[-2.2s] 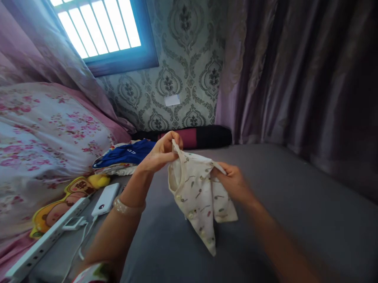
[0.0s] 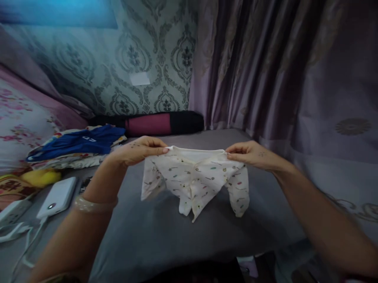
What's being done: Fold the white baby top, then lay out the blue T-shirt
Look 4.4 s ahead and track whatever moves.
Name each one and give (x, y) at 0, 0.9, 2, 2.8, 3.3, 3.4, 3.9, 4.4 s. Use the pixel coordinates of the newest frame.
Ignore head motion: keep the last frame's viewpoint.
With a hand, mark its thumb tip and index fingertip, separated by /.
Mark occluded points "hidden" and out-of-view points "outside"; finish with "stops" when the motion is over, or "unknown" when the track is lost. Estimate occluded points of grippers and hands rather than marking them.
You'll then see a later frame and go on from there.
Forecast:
white patterned baby top: (195, 176) (189, 130) (187, 155) (182, 185) (180, 170) (179, 168) (177, 168) (176, 164)
left hand: (170, 151)/(170, 153) (162, 100)/(159, 103) (146, 115)/(149, 117) (168, 156)/(167, 157) (165, 146)/(164, 147) (164, 145)/(163, 147) (171, 146)/(171, 144) (193, 151)/(196, 149)
right hand: (228, 157)/(226, 156) (217, 98)/(216, 103) (223, 115)/(222, 118) (196, 154)/(197, 156) (191, 145)/(193, 146) (190, 144)/(192, 144) (205, 144)/(207, 152) (215, 162)/(213, 160)

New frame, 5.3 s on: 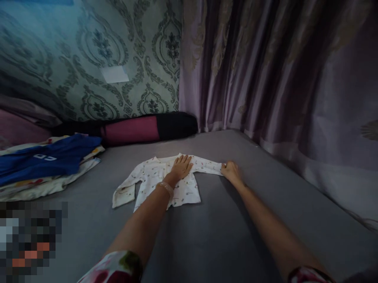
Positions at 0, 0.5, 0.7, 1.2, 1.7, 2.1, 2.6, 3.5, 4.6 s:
left hand: (191, 165)/(191, 158) (193, 164)/(191, 157) (192, 162)/(188, 156) (200, 205)/(192, 188) (192, 209)/(192, 194) (122, 194)/(115, 197) (96, 178)/(102, 175) (135, 201)/(132, 207) (134, 209)/(130, 208)
right hand: (223, 164)/(225, 166) (227, 163)/(229, 164) (229, 164)/(229, 165) (171, 163)/(178, 156) (171, 161)/(179, 154) (151, 166)/(153, 159) (138, 172)/(143, 162) (182, 167)/(180, 169) (201, 196)/(201, 193)

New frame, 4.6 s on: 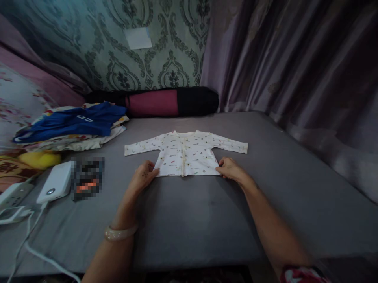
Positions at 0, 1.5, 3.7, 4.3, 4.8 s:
left hand: (158, 170)/(155, 168) (179, 160)/(173, 170) (204, 164)/(199, 155) (201, 158)/(199, 155) (208, 145)/(208, 139)
right hand: (217, 170)/(217, 167) (201, 154)/(201, 157) unknown

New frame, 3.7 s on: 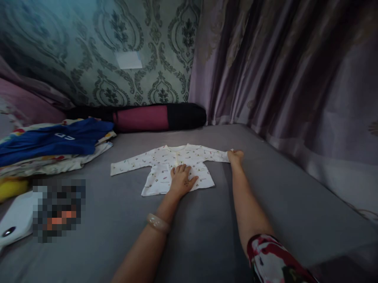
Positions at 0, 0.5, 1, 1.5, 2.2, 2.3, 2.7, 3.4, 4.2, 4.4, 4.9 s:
left hand: (196, 177)/(191, 168) (193, 171)/(191, 169) (199, 157)/(199, 152) (205, 158)/(200, 147) (189, 151)/(182, 145) (177, 150)/(170, 147) (173, 153)/(173, 151) (170, 155)/(172, 153) (174, 161)/(171, 156) (174, 162)/(170, 155) (164, 162)/(164, 162)

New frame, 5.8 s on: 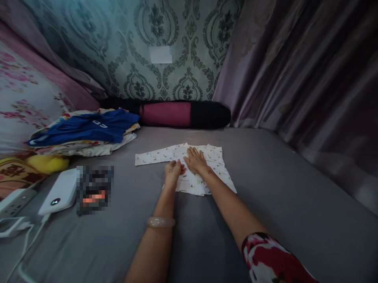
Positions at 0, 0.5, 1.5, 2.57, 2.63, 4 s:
left hand: (181, 161)/(180, 161) (180, 161)/(180, 161) (179, 159)/(181, 158) (186, 166)/(185, 160) stops
right hand: (184, 157)/(188, 150) (183, 154)/(186, 148) (186, 148)/(188, 142) (182, 148)/(182, 146) (172, 150)/(172, 149) (158, 142)/(160, 146)

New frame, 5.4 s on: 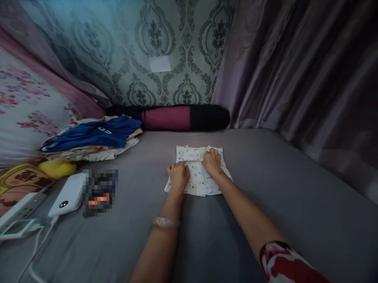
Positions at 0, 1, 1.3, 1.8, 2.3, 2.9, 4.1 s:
left hand: (186, 166)/(186, 165) (190, 170)/(189, 164) (185, 168)/(187, 163) (175, 162)/(176, 161) (176, 164)/(177, 160) (180, 164)/(180, 161) (176, 168)/(172, 166)
right hand: (209, 156)/(206, 155) (199, 158)/(204, 151) (190, 156)/(191, 149) (175, 156)/(175, 149) (180, 151)/(180, 145) (186, 151)/(187, 146) (236, 167)/(233, 167)

